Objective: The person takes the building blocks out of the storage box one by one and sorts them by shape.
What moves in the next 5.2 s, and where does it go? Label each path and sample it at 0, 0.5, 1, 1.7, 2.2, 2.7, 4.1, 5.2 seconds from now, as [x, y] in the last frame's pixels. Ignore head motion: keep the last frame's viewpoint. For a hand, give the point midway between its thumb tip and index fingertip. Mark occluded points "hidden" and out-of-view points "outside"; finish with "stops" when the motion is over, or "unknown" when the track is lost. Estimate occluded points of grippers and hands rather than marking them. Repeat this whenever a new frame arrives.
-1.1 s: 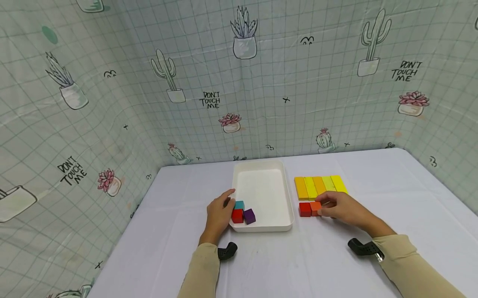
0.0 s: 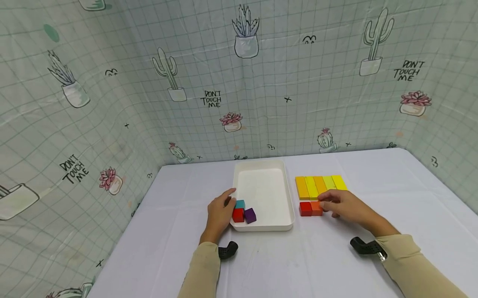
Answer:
purple cube: [250, 215] [250, 215] [250, 215] [250, 215] [250, 215] [250, 215] [252, 212] [273, 193]
right hand: [317, 202] [320, 193] [301, 181] [272, 192] [262, 197] [254, 206] [255, 209] [276, 189]

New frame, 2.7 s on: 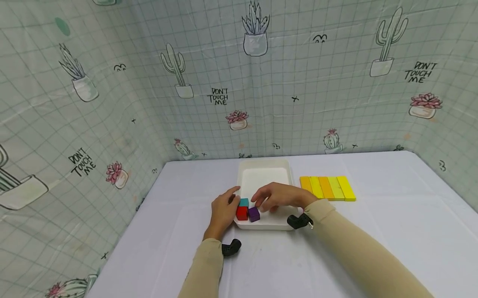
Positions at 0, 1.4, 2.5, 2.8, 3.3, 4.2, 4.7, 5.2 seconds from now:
purple cube: [253, 214] [256, 210] [279, 193] [287, 194] [302, 193] [333, 200] [335, 208] [333, 208]
right hand: [259, 205] [260, 208] [281, 189] [290, 189] [304, 190] [334, 196] [335, 205] [335, 205]

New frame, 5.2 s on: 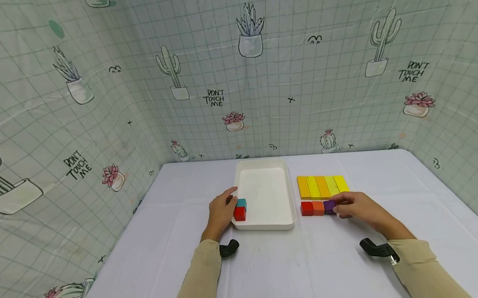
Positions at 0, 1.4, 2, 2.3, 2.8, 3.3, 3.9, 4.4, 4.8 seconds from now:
right hand: [331, 204] [333, 193] [304, 185] [284, 186] [264, 187] [251, 198] [246, 202] stops

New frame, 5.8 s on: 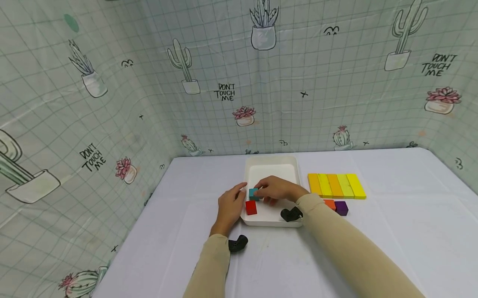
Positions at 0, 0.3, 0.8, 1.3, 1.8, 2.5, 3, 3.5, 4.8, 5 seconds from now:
teal cube: [254, 195] [253, 194] [262, 186] [268, 184] [276, 185] [290, 184] [310, 187] [332, 187] [356, 204] [356, 204]
right hand: [256, 193] [257, 195] [265, 185] [270, 183] [277, 185] [291, 181] [311, 182] [332, 183] [356, 199] [356, 199]

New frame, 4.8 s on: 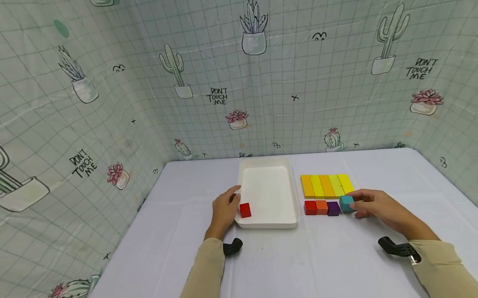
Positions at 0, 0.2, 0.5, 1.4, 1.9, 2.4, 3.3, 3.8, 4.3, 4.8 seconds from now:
right hand: [347, 199] [347, 199] [346, 202] [337, 205] [336, 204] [342, 197] [301, 184] [272, 197] [258, 203] [250, 205]

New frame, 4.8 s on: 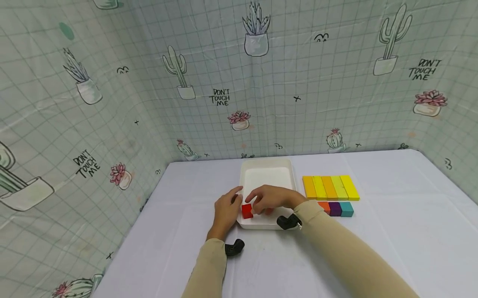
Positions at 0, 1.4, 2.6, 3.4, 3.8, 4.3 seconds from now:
red cube: [247, 211] [264, 194] [307, 190] [339, 191] [354, 197] [363, 202]
right hand: [251, 206] [266, 194] [311, 186] [341, 187] [356, 192] [364, 198]

